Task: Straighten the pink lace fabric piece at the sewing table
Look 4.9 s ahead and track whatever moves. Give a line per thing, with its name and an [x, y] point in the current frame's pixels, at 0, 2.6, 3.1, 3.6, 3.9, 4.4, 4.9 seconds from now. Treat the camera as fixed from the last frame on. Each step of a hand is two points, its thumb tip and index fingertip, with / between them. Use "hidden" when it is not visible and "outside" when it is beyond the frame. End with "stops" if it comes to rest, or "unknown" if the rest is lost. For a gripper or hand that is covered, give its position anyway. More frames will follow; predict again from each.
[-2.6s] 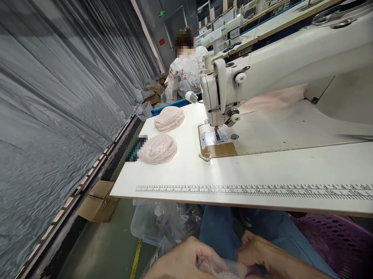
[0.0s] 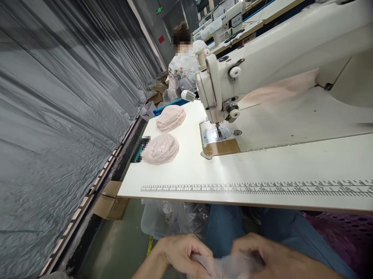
pink lace fabric piece: [227, 268] [238, 266] [241, 265] [243, 264] [246, 263] [247, 264] [241, 267]
left hand: outside outside outside outside outside [227, 271]/outside outside

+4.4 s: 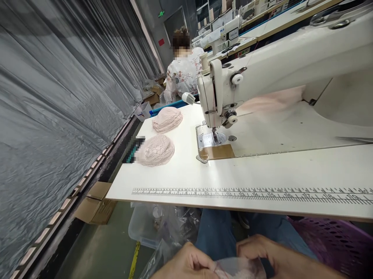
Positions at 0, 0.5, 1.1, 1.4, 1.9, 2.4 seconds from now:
pink lace fabric piece: [239, 269] [232, 272] [233, 274] [236, 277] [227, 272] [229, 278]
left hand: [220, 277]/outside outside outside outside [206, 277]/[200, 278] outside

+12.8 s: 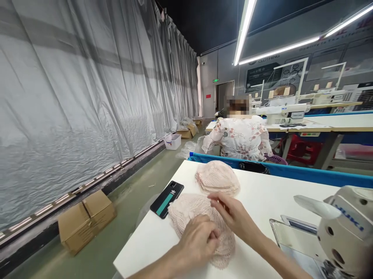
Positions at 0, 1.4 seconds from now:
left hand: [215, 245]/[217, 243] [212, 221]/[202, 221]
right hand: [210, 199]/[210, 202] [228, 240]/[226, 232]

